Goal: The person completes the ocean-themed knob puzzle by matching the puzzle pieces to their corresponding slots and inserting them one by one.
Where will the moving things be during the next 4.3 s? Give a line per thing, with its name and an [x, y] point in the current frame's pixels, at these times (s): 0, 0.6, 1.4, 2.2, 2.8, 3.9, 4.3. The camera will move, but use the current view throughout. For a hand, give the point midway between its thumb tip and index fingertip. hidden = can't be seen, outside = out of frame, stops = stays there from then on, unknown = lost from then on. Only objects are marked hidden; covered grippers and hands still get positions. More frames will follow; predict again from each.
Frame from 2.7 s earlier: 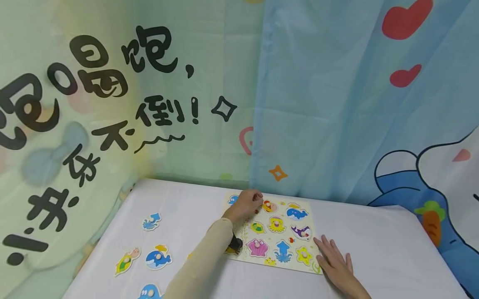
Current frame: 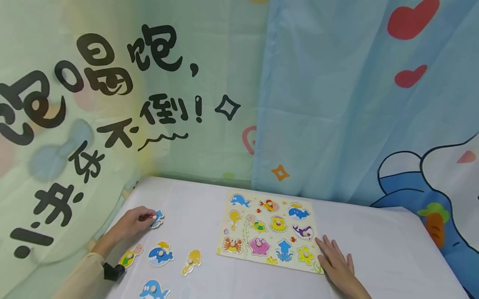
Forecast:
blue squid puzzle piece: [156, 219] [196, 219] [273, 244] [285, 252] stops
left hand: [170, 215] [208, 215] [282, 238] [296, 247] [296, 247] [228, 224] [192, 234]

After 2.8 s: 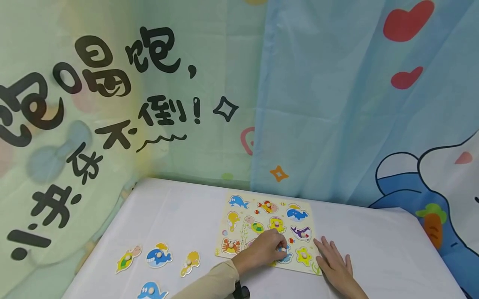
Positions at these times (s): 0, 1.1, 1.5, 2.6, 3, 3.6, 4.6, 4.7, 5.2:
blue whale puzzle piece with yellow spout: [158, 256] [158, 256] [158, 256] [161, 255] [164, 249] [189, 237] [255, 220] [260, 220] [286, 216]
left hand: [294, 248] [226, 225] [191, 235] [174, 251] [176, 245] [201, 233] [264, 216] [270, 215] [295, 212]

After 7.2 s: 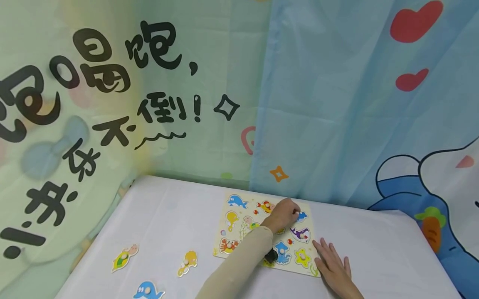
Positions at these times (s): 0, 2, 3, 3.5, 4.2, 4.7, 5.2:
light blue dolphin puzzle piece: [147, 292] hidden [163, 275] [205, 226] [239, 201] stops

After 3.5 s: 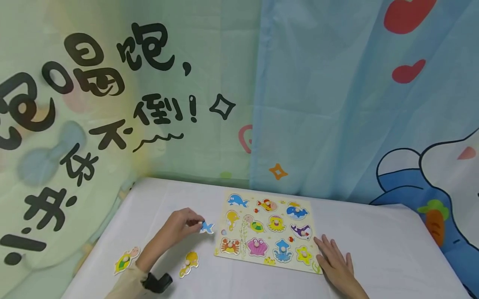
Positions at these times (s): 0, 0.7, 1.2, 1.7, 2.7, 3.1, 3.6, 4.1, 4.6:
light blue dolphin puzzle piece: [204, 227] [238, 200] stops
yellow seahorse puzzle piece: [189, 263] [189, 263] [189, 263] [189, 263] [189, 263] [189, 263] [189, 263] [190, 262] [193, 250]
left hand: [215, 222] [248, 196] [250, 197] [251, 195] [209, 215] [198, 256] [196, 270] [202, 259] [205, 249]

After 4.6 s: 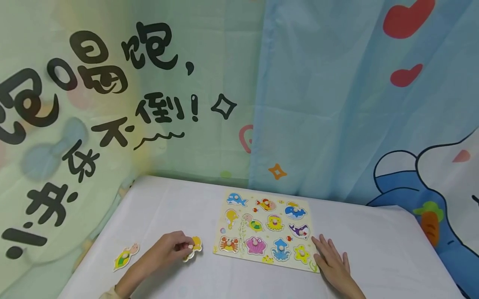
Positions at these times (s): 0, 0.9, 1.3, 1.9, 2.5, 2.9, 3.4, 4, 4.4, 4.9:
yellow seahorse puzzle piece: [193, 248] [230, 219] [230, 218] [230, 218] [230, 218] [230, 218] [230, 218] [230, 218] [230, 218] hidden
green and yellow turtle puzzle piece: [125, 257] [125, 257] [125, 257] [125, 257] [125, 257] [129, 253] [165, 237] [202, 228] [226, 227] [252, 225]
left hand: [204, 247] [240, 217] [242, 218] [219, 211] [139, 254] [145, 251] [180, 236] [219, 226] [240, 220] [258, 220]

